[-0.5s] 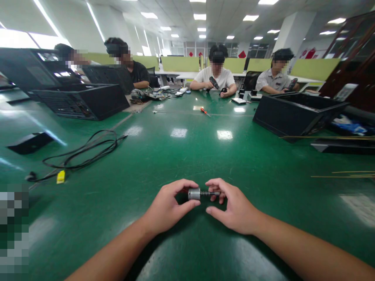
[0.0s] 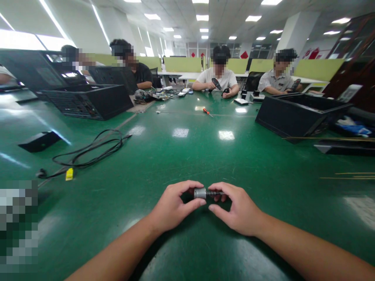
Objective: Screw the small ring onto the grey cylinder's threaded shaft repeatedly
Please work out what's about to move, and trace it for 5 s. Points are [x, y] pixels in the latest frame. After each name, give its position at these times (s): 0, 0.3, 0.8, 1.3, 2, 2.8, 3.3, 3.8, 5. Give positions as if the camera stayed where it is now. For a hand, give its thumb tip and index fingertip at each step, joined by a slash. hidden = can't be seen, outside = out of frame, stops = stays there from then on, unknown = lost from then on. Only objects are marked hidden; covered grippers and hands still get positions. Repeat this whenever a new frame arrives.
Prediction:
grey cylinder with threaded shaft and small ring: [203, 193] [205, 195] [206, 198] [205, 195] [203, 193] [204, 192] [207, 198] stops
right hand: [213, 209]/[208, 193] [214, 209]/[209, 194] [213, 207]/[209, 196] [213, 208]/[209, 196] [212, 204]/[211, 188] [214, 205]/[209, 189] [214, 209]/[210, 199] [214, 208]/[211, 202] [215, 208]/[214, 203]

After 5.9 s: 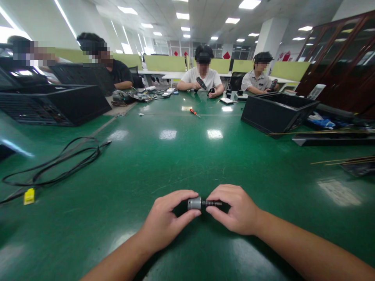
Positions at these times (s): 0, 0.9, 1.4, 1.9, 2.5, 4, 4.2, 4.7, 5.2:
right hand: [208, 211]/[207, 206] [208, 210]/[207, 206] [209, 209]/[208, 206] [209, 208]/[209, 205] [210, 207]/[210, 204] [211, 205]/[210, 203] stops

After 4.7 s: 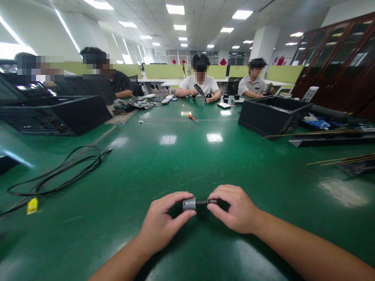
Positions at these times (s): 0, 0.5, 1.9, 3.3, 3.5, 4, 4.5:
grey cylinder with threaded shaft and small ring: [193, 204] [193, 203] [193, 200] [191, 193] [191, 194] stops
left hand: [192, 211]/[193, 199] [192, 210]/[193, 198] [193, 205]/[192, 194] [191, 200]/[191, 190] stops
right hand: [209, 208]/[209, 206] [210, 207]/[209, 206] [210, 202]/[211, 203] [206, 196]/[208, 200] stops

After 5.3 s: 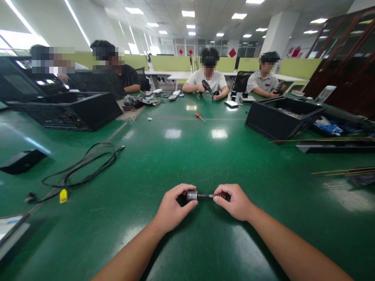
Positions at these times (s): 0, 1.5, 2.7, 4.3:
left hand: [196, 201]/[197, 190] [181, 247]/[176, 208] unknown
right hand: [214, 199]/[215, 201] [214, 221]/[207, 221] [217, 226]/[199, 209] [211, 227]/[206, 211]

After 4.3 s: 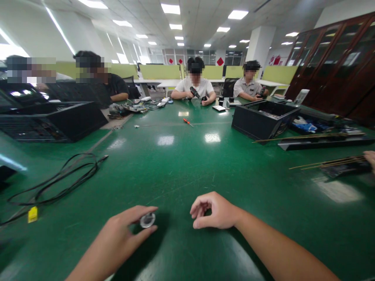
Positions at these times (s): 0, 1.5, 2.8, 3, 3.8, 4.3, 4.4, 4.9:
grey cylinder with threaded shaft and small ring: [147, 220] [187, 209] stops
left hand: [163, 228]/[167, 214] [188, 217]/[191, 203] stops
right hand: [194, 232]/[190, 217] [194, 218]/[192, 205] [193, 213]/[192, 211] stops

